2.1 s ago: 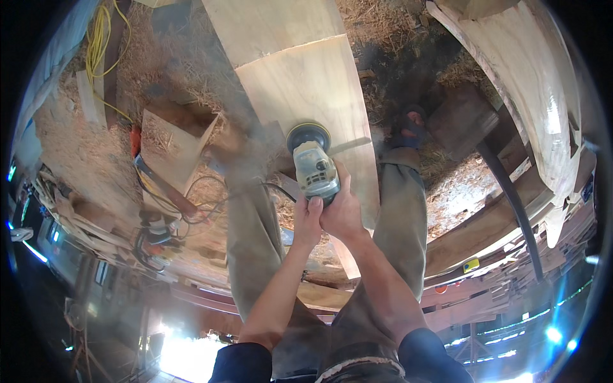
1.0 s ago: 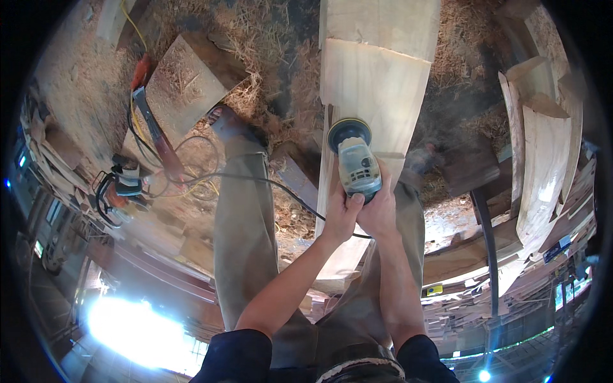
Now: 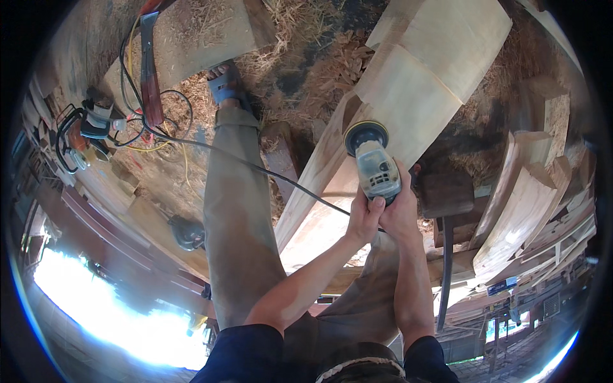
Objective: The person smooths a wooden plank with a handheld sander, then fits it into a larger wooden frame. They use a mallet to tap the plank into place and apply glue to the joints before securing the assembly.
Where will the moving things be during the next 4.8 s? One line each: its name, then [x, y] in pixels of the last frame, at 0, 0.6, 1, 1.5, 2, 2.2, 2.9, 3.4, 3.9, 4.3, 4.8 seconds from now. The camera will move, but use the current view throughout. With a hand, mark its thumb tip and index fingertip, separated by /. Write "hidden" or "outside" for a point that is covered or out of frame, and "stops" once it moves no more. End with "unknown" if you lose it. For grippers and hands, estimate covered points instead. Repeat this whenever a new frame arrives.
handheld disc sander: [374, 164] [376, 169] [368, 158] [371, 153] [368, 151] [366, 148] [363, 136] [358, 145] [360, 146] [360, 144] [370, 148]
left hand: [381, 198]/[376, 176] [367, 196]/[361, 181] [357, 180]/[347, 170] [362, 175]/[349, 166] [356, 169]/[347, 163] [347, 167]/[337, 158] [341, 154]/[332, 145] [344, 162]/[336, 157] [348, 169]/[336, 158] [347, 167]/[337, 161] [350, 169]/[341, 163]
right hand: [367, 193]/[396, 156] [366, 190]/[393, 179] [354, 180]/[377, 172] [354, 175]/[372, 169] [352, 173]/[373, 167] [350, 173]/[371, 167] [351, 169]/[377, 159] [344, 171]/[369, 162] [344, 171]/[369, 163] [346, 172]/[372, 164] [353, 171]/[375, 163]

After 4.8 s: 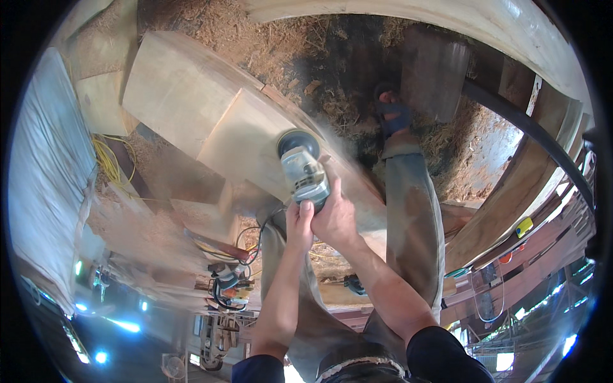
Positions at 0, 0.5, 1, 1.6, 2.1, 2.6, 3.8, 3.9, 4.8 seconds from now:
handheld disc sander: [303, 171] [297, 176] [258, 153] [259, 154] [267, 140] [275, 133] [240, 161] [252, 145] [257, 151]
left hand: [300, 205]/[310, 196] [302, 206]/[311, 196] [265, 178]/[281, 169] [274, 172]/[288, 158] [280, 165]/[301, 154] [296, 162]/[306, 149] [261, 180]/[276, 164] [274, 163]/[287, 147] [282, 174]/[287, 157]
right hand: [301, 206]/[324, 169] [301, 209]/[321, 169] [270, 183]/[286, 145] [280, 181]/[285, 141] [285, 167]/[296, 123] [291, 167]/[302, 120] [261, 183]/[262, 139] [271, 169]/[273, 122] [285, 176]/[288, 131]

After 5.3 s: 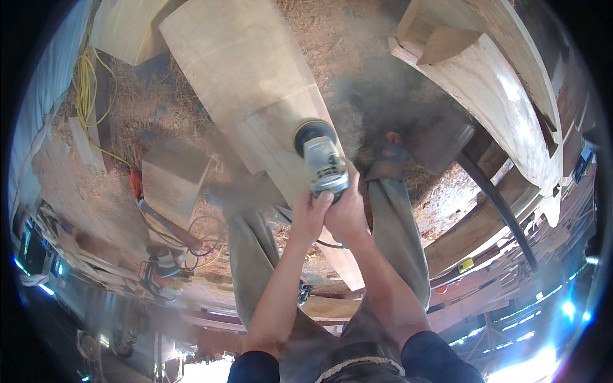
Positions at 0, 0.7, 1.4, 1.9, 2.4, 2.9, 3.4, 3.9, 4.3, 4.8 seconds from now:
handheld disc sander: [323, 161] [204, 240] [163, 234] [171, 238] [163, 248] stops
thick notched wooden plank: [283, 142] [283, 142] [340, 116] [312, 156] [361, 152] [320, 144] [298, 148] [276, 148] [275, 148] [287, 152]
left hand: [324, 195]/[323, 183] [247, 284]/[248, 259] [180, 237]/[178, 247] [187, 233]/[186, 245] [177, 250]/[168, 260] [315, 218]/[302, 203] [290, 201]/[298, 193] [274, 206]/[282, 195] [276, 209]/[285, 204] [274, 204]/[283, 188]
right hand: [318, 191]/[346, 160] [205, 280]/[208, 246] [327, 118]/[367, 103] [333, 182]/[355, 157] [398, 157]/[389, 154] [360, 171]/[348, 174] [366, 175]/[358, 181] [354, 201]/[356, 205] [341, 161]/[329, 173] [349, 203]/[353, 211]

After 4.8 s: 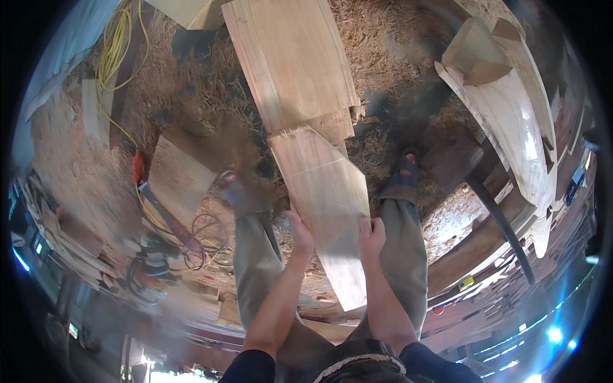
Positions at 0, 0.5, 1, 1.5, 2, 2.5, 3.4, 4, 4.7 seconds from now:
thick notched wooden plank: [311, 158] [300, 155] [294, 158] [292, 160] [290, 160] [289, 163] [268, 150] [303, 77] [336, 43]
left hand: [292, 208]/[300, 196] [287, 170]/[287, 169] [273, 175]/[278, 171] [272, 180]/[283, 176] [271, 182]/[280, 174] [268, 182]/[273, 172] [253, 188]/[263, 171] [299, 72]/[293, 68] [360, 13]/[337, 26]
right hand: [366, 215]/[367, 224] [353, 212]/[353, 209] [336, 150]/[322, 137] [347, 166]/[345, 147] [358, 160]/[363, 151] [377, 152]/[383, 149] [347, 216]/[332, 229] [361, 182]/[338, 187] [372, 171]/[340, 179]

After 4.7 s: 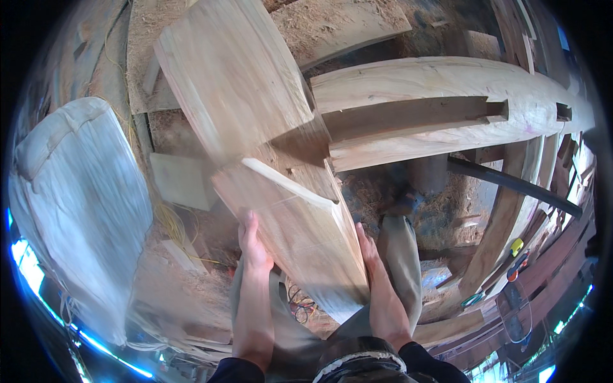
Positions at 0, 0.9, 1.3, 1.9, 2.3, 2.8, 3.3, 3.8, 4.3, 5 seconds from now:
thick notched wooden plank: [272, 184] [264, 166] [260, 169] [261, 170] [262, 171] [270, 176] [268, 169] [256, 176] [258, 166] [300, 149]
left hand: [248, 213]/[256, 199] [233, 184]/[242, 176] [226, 184]/[233, 179] [226, 185]/[235, 178] [232, 189]/[236, 183] [245, 193]/[246, 183] [207, 195]/[240, 174] unknown
right hand: [359, 223]/[349, 233] [354, 216]/[343, 228] [352, 218]/[341, 231] [357, 216]/[346, 228] [360, 213]/[350, 225] [364, 213]/[350, 224] [357, 216]/[344, 226] [356, 216]/[344, 227] [373, 214]/[359, 224] [386, 202]/[372, 210]

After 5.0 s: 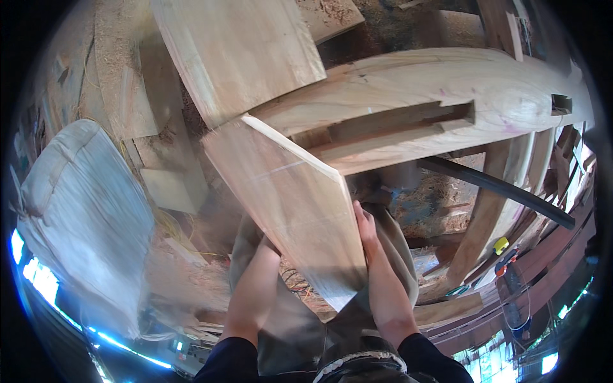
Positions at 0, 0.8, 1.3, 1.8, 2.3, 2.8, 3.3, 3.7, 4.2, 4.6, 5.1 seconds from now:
thick notched wooden plank: [269, 153] [257, 162] [284, 148] [316, 132] [347, 128] [350, 143] [349, 147] [352, 145] [352, 140] [364, 146] [359, 148]
large wooden mallet with dark handle: [402, 174] [402, 174] [402, 174] [414, 167] [452, 218] [61, 167] [166, 102] [122, 165] [144, 120] [140, 116] [108, 158]
right hand: [355, 200]/[344, 206] [351, 192]/[340, 200] [407, 192]/[422, 175] [433, 202]/[436, 199] [503, 289]/[516, 266] unknown

